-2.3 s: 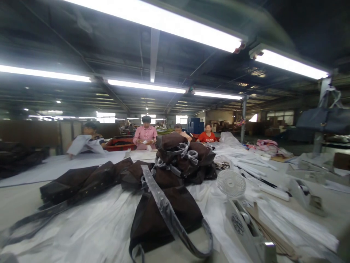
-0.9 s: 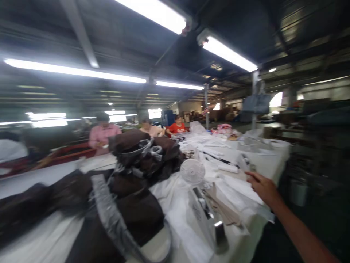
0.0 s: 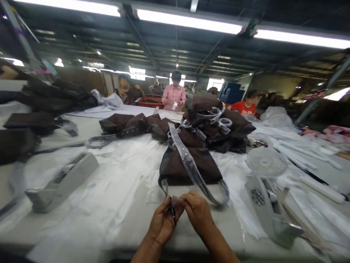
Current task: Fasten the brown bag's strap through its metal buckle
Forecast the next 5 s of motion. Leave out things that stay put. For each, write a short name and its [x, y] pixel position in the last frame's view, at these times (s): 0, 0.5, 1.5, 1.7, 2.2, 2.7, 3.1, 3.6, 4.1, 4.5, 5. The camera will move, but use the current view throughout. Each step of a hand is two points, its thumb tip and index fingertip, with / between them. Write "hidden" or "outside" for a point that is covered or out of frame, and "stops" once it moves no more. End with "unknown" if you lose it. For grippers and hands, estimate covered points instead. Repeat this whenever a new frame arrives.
brown bag's strap with metal buckle: [172, 208] [170, 204] [172, 202] [173, 203] [172, 203] [178, 207] [180, 208] [184, 201] [184, 205] stops
clear plastic wrapping strip: [178, 201] [196, 211] [187, 212] [188, 212] [188, 213] [186, 214] [185, 214] [198, 240] [204, 238] [204, 242] [204, 242]
left hand: [170, 197]/[172, 197] [165, 190]/[172, 192] [167, 188]/[176, 187] [167, 187]/[176, 187] [166, 187]/[174, 187] [171, 189]/[176, 189] [172, 191]/[177, 192] [174, 194]/[183, 199] [175, 197]/[180, 202] [174, 199]/[179, 203] [175, 200]/[179, 204]
right hand: [183, 198]/[180, 202] [193, 212]/[203, 219] [195, 217]/[190, 223] [196, 218]/[191, 222] [194, 217]/[190, 222] [190, 218]/[187, 219] [186, 217]/[183, 211] [192, 203]/[192, 209] [192, 203]/[194, 214] [191, 205]/[192, 216] [191, 205]/[194, 219]

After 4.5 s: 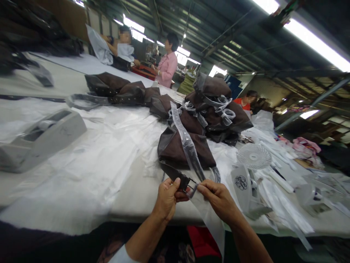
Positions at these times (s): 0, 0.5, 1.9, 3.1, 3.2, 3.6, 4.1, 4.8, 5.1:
brown bag's strap with metal buckle: [184, 183] [183, 183] [181, 184] [183, 189] [183, 190] [183, 192] [183, 194] [183, 198] [184, 197]
clear plastic wrapping strip: [210, 217] [210, 216] [191, 195] [209, 223] [208, 221] [210, 226] [209, 227] [205, 232] [205, 229]
left hand: [181, 177]/[183, 181] [181, 178]/[182, 182] [179, 179]/[181, 183] [183, 185]/[181, 185] [184, 186]/[181, 186] [183, 188]/[181, 187] [184, 190]/[181, 195] [185, 193]/[180, 197] [185, 194]/[181, 195]
right hand: [199, 185]/[198, 194] [200, 185]/[200, 197] [195, 189]/[196, 191] [194, 190]/[194, 195] [193, 189]/[194, 193] [190, 187]/[188, 187] [188, 190]/[186, 186] [190, 195]/[190, 200] [189, 190]/[191, 197]

